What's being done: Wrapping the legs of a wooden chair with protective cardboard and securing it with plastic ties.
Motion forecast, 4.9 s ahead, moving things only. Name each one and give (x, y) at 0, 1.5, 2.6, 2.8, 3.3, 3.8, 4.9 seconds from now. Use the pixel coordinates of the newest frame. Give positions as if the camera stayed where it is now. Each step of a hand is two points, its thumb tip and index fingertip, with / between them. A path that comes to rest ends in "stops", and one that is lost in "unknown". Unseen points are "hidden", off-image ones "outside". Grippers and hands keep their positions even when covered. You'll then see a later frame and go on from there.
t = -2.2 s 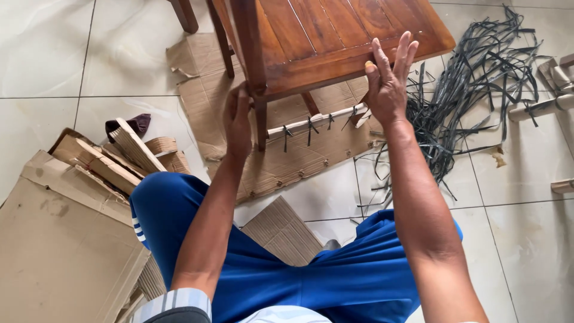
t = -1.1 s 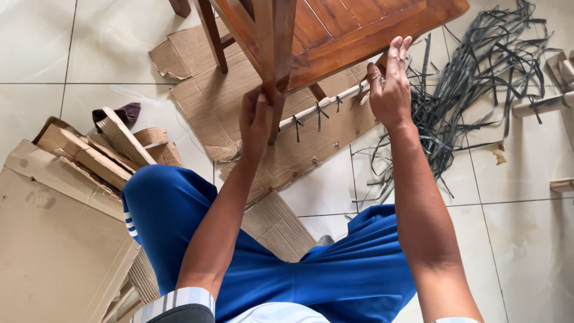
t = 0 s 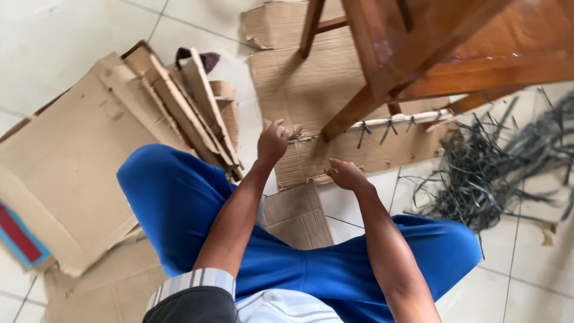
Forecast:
corrugated cardboard strip: (206, 103) (349, 155) (357, 129) (351, 132) (336, 128) (330, 124) (298, 166)
left hand: (286, 131)/(283, 121) (328, 116)/(349, 122) (361, 151)/(348, 118) (358, 152)/(343, 117) (336, 162)/(328, 155) (342, 211)/(343, 204) (344, 169)/(318, 169)
right hand: (328, 173)/(329, 162) (350, 166)/(354, 166) (359, 151)/(371, 142) (359, 153)/(374, 142) (364, 165)/(372, 156) (393, 198)/(398, 196) (419, 198)/(421, 192)

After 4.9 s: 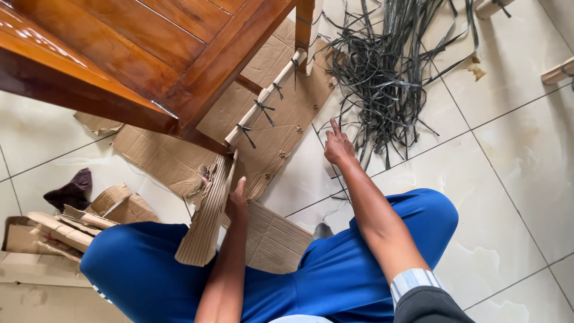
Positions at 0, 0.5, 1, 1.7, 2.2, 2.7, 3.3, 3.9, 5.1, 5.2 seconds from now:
corrugated cardboard strip: (210, 206) (201, 172) (198, 174) (179, 207) (159, 219) (143, 230) (146, 240) (130, 262) outside outside
black plastic tie: (325, 151) (320, 144) (291, 180) (240, 195) (207, 226) (180, 229) (105, 180) (162, 210) (162, 214) (161, 217)
left hand: (248, 175)/(234, 188) (227, 156)/(195, 148) (225, 154)/(181, 133) (217, 173)/(185, 163) (212, 177)/(180, 170) (208, 188)/(173, 168) (188, 205)/(159, 167) (175, 194)/(174, 192) (195, 185)/(191, 186) (193, 187)/(191, 186)
right hand: (329, 143)/(328, 134) (326, 151)/(323, 148) (291, 142)/(292, 136) (255, 163)/(259, 157) (215, 164)/(223, 164) (199, 184)/(197, 182) (190, 191)/(189, 158) (188, 184)/(215, 160) (210, 194)/(201, 194) (206, 201)/(196, 200)

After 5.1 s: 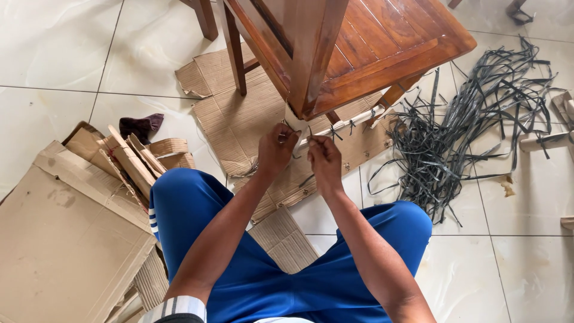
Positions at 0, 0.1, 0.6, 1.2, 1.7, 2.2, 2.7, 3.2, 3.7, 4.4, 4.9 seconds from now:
black plastic tie: (297, 131) (297, 132) (293, 140) (290, 138) (291, 133) (295, 136) (295, 140) (293, 143) (295, 139) stops
left hand: (298, 136)/(292, 138) (297, 137)/(292, 137) (294, 139)/(292, 142) (294, 144)/(292, 144) (273, 132)/(279, 130) (283, 120)/(287, 115) (284, 125)/(290, 118) (286, 122)/(286, 118) (272, 114)/(271, 109) (310, 145)/(305, 144) (300, 147)/(297, 145)
right hand: (313, 143)/(309, 140) (310, 146)/(306, 141) (299, 158)/(291, 156) (295, 154)/(292, 148) (314, 137)/(313, 136) (316, 134)/(319, 134) (310, 140)/(312, 130) (304, 141)/(303, 138) (315, 141)/(313, 143) (312, 151)/(309, 154) (308, 146)/(310, 145)

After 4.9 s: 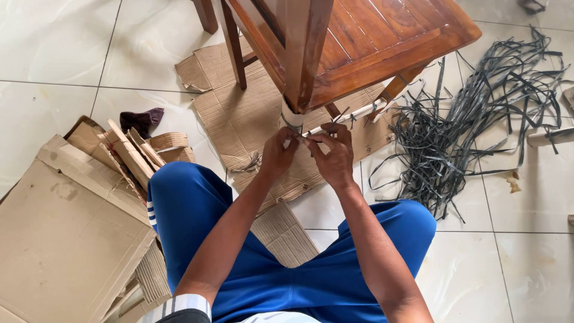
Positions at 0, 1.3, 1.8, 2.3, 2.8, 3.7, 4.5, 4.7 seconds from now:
left hand: (298, 140)/(296, 139) (281, 126)/(293, 133) (294, 140)/(295, 133) (292, 141)/(294, 136) (282, 135)/(283, 134) (286, 128)/(285, 127) stops
right hand: (306, 139)/(308, 138) (299, 136)/(297, 137) (299, 135)/(297, 136) (299, 137)/(296, 138) (312, 132)/(312, 133) (312, 141)/(312, 139) (310, 129)/(311, 128) (311, 128)/(310, 131)

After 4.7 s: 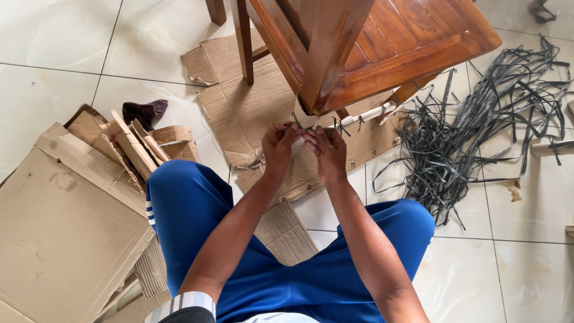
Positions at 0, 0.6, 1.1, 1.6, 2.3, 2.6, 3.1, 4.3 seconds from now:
left hand: (296, 127)/(291, 127) (307, 132)/(297, 124) (303, 133)/(298, 131) (300, 132)/(300, 131) (300, 134)/(303, 134) stops
right hand: (320, 128)/(318, 131) (321, 129)/(321, 132) (317, 136)/(320, 134) (310, 143)/(310, 142) (305, 143)/(301, 143) (308, 137)/(306, 136) (309, 134)/(306, 132) (306, 141)/(303, 137)

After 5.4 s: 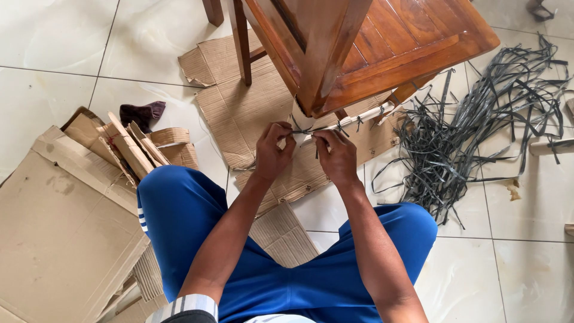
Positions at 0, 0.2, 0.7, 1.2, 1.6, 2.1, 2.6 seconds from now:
left hand: (289, 134)/(288, 134) (285, 135)/(285, 134) (332, 253)/(323, 263) (341, 258)/(339, 263) (346, 253)/(342, 256) (356, 254)/(353, 255) (361, 229)/(353, 237)
right hand: (318, 136)/(314, 134) (321, 133)/(318, 132) (339, 132)/(340, 130) (362, 138)/(362, 135) (365, 144)/(363, 143) (338, 167)/(336, 167) (351, 167)/(352, 168)

